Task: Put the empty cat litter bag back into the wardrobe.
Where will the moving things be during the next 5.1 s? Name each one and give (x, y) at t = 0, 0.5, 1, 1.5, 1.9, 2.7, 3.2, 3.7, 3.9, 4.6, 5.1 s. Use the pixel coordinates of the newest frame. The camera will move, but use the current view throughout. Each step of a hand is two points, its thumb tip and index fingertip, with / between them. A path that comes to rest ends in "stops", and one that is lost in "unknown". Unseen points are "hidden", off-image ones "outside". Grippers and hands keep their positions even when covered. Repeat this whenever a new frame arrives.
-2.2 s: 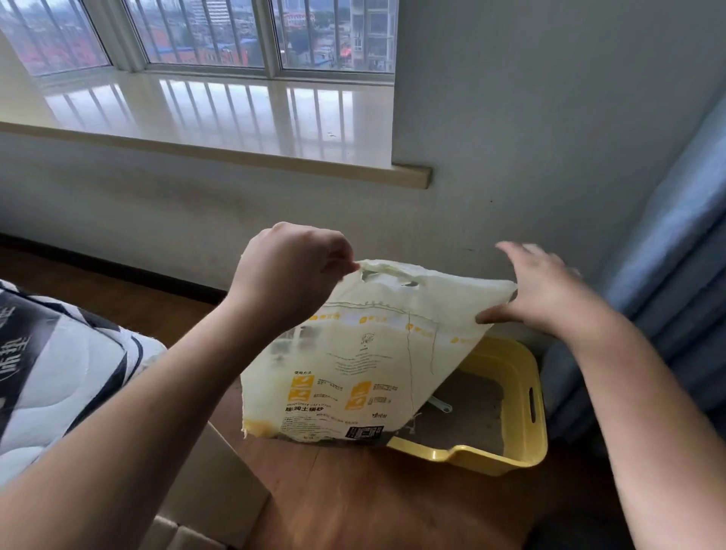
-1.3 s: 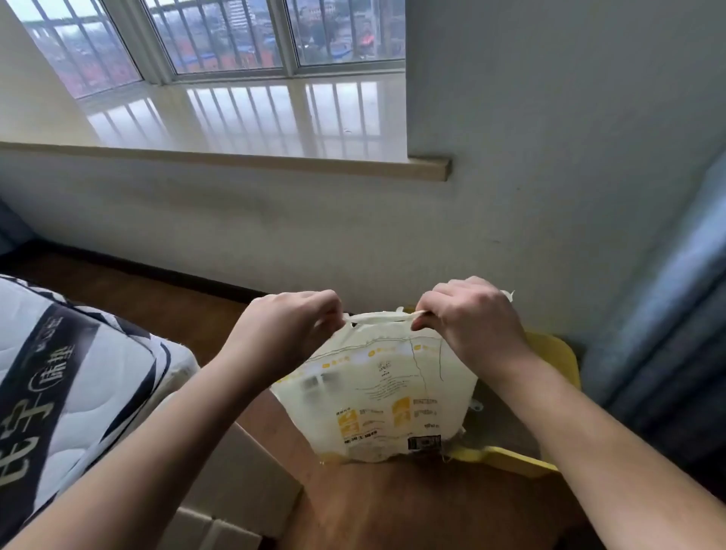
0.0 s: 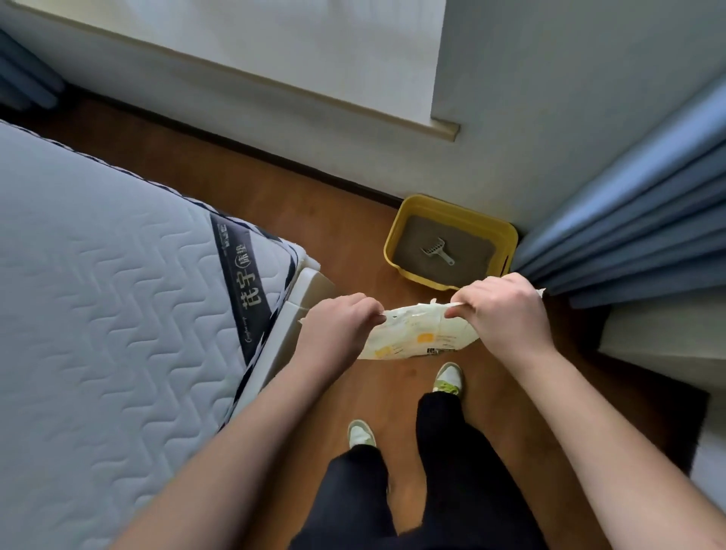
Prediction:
pale yellow printed cat litter bag: (408, 332) (195, 474) outside hidden hidden hidden hidden hidden hidden hidden hidden
left hand: (376, 330)/(372, 322) (146, 392)/(133, 382) unknown
right hand: (445, 310)/(458, 306) (309, 370)/(330, 359) outside outside unknown

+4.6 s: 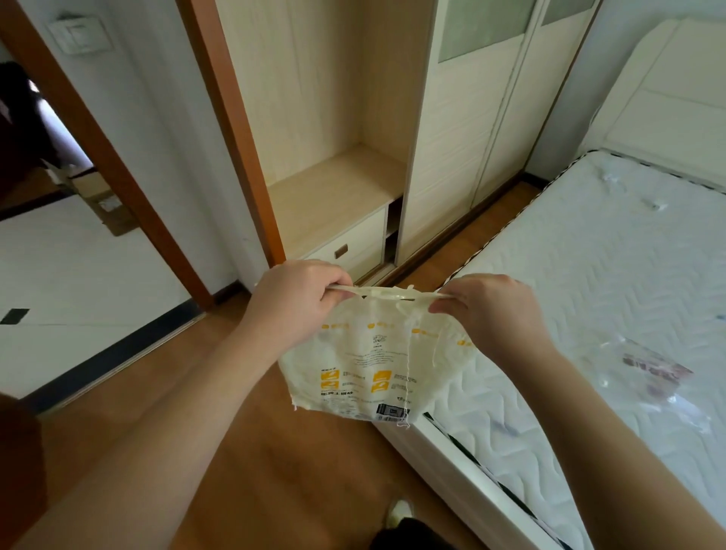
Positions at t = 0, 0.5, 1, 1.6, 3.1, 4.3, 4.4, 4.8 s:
pale yellow printed cat litter bag: (370, 354) (367, 292) (359, 247) (352, 212) (349, 138) (352, 143) stops
left hand: (352, 286)/(352, 288) (354, 231)/(351, 235) (342, 191)/(340, 196) (333, 150)/(334, 154) (343, 97)/(342, 98) (356, 97)/(350, 102) (359, 101)/(356, 105) (386, 118)/(389, 116)
right hand: (431, 295)/(434, 294) (412, 240)/(415, 244) (392, 200)/(397, 206) (375, 171)/(380, 172) (366, 104)/(373, 111) (364, 111)/(376, 110) (370, 113)/(379, 112) (390, 123)/(401, 124)

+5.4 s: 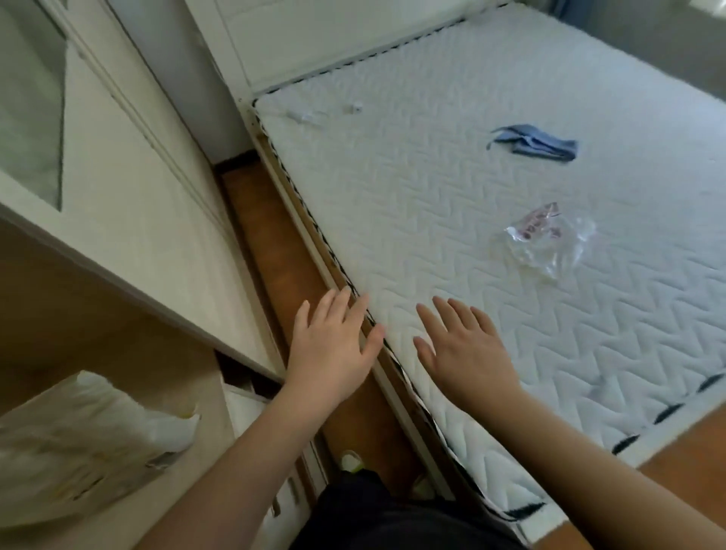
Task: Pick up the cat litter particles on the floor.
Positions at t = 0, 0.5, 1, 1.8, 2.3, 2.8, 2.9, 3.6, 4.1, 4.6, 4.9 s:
left hand: (380, 321)/(365, 289) (496, 328)/(495, 287) (559, 351)/(565, 322) outside outside outside outside outside outside outside outside
right hand: (419, 338)/(429, 318) (538, 346)/(540, 316) (618, 408)/(632, 398) outside outside outside outside outside outside outside outside

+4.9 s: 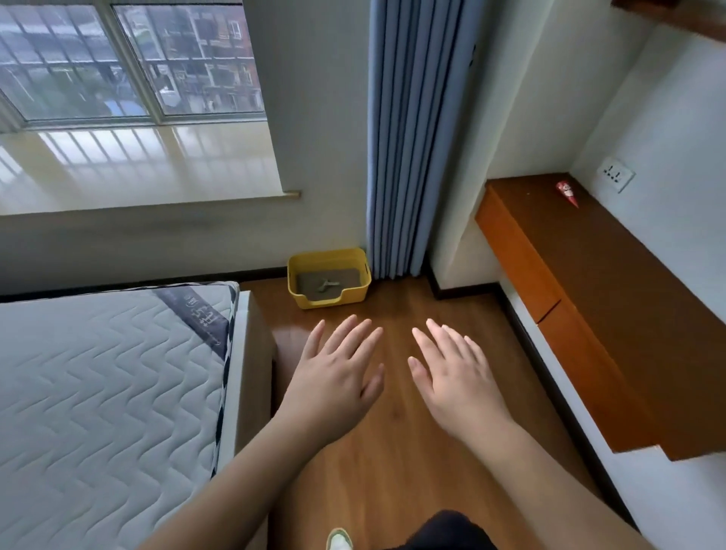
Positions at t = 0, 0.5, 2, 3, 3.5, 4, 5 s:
left hand: (387, 362)/(382, 323) (419, 256)/(409, 240) (403, 223)/(397, 207) (385, 315)/(378, 304) (386, 315)/(380, 305) (404, 305)/(400, 298) (398, 293)/(405, 296)
right hand: (413, 353)/(415, 321) (466, 248)/(459, 238) (409, 221)/(411, 214) (394, 309)/(399, 295) (394, 319)/(394, 307) (419, 311)/(422, 304) (429, 305)/(431, 298)

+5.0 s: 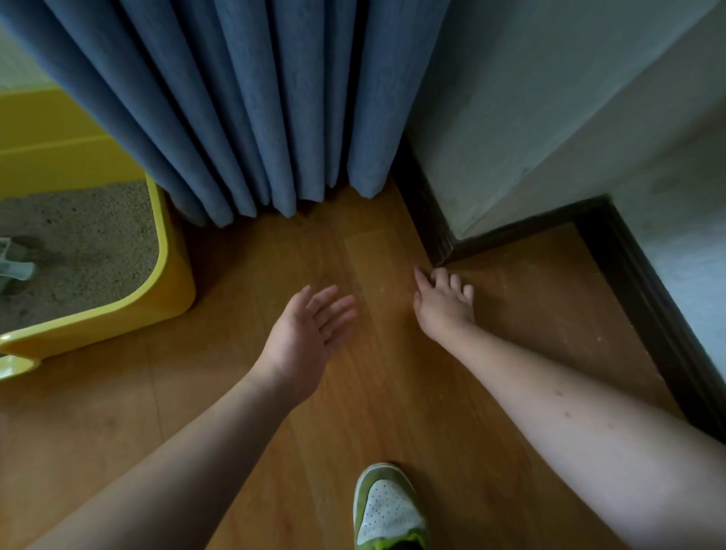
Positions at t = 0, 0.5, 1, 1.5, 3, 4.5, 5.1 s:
small gray cat litter particles: hidden hidden hidden (284, 321) (245, 338) (194, 389) (128, 453)
left hand: (310, 288)/(341, 288) (302, 295)/(330, 292) (281, 307)/(305, 296) (263, 296)/(306, 290) (222, 308)/(265, 304) (178, 365)/(207, 359) (103, 430)/(138, 419)
right hand: (418, 291)/(420, 265) (423, 290)/(424, 290) (410, 276)/(409, 284) (284, 308)/(287, 308) (243, 309)/(240, 310) (181, 358)/(182, 357) (148, 365)/(162, 361)

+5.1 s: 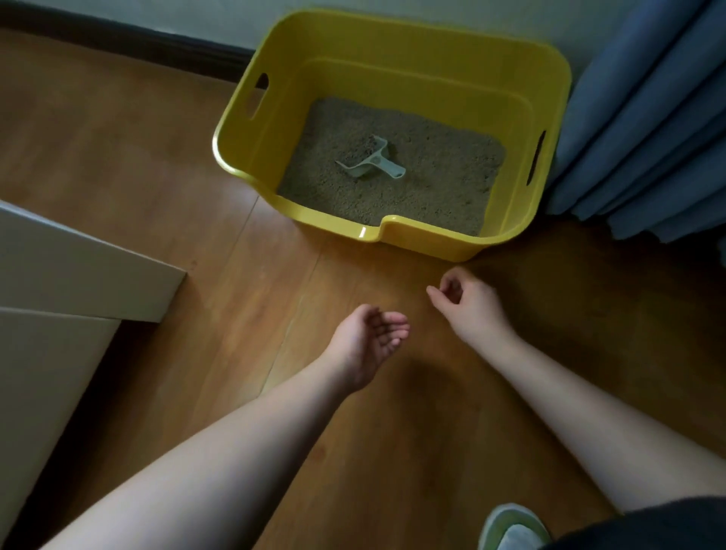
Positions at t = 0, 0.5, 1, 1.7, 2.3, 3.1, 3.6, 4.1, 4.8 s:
small gray cat litter particles: (385, 339) (315, 336) (295, 339) (303, 335) (311, 324) (295, 334) (305, 344) (309, 336) (311, 339)
left hand: (377, 311)/(405, 323) (303, 309)/(335, 307) (278, 318)/(311, 303) (286, 317)/(311, 300) (293, 307)/(316, 294) (277, 320)/(302, 305) (289, 331)/(313, 316) stops
right hand: (429, 289)/(440, 293) (367, 272)/(365, 257) (348, 258)/(340, 238) (356, 257)/(351, 257) (311, 277)/(309, 277) (324, 257)/(326, 256) (339, 287)/(333, 275) (367, 282)/(355, 281) (349, 247)/(353, 243)

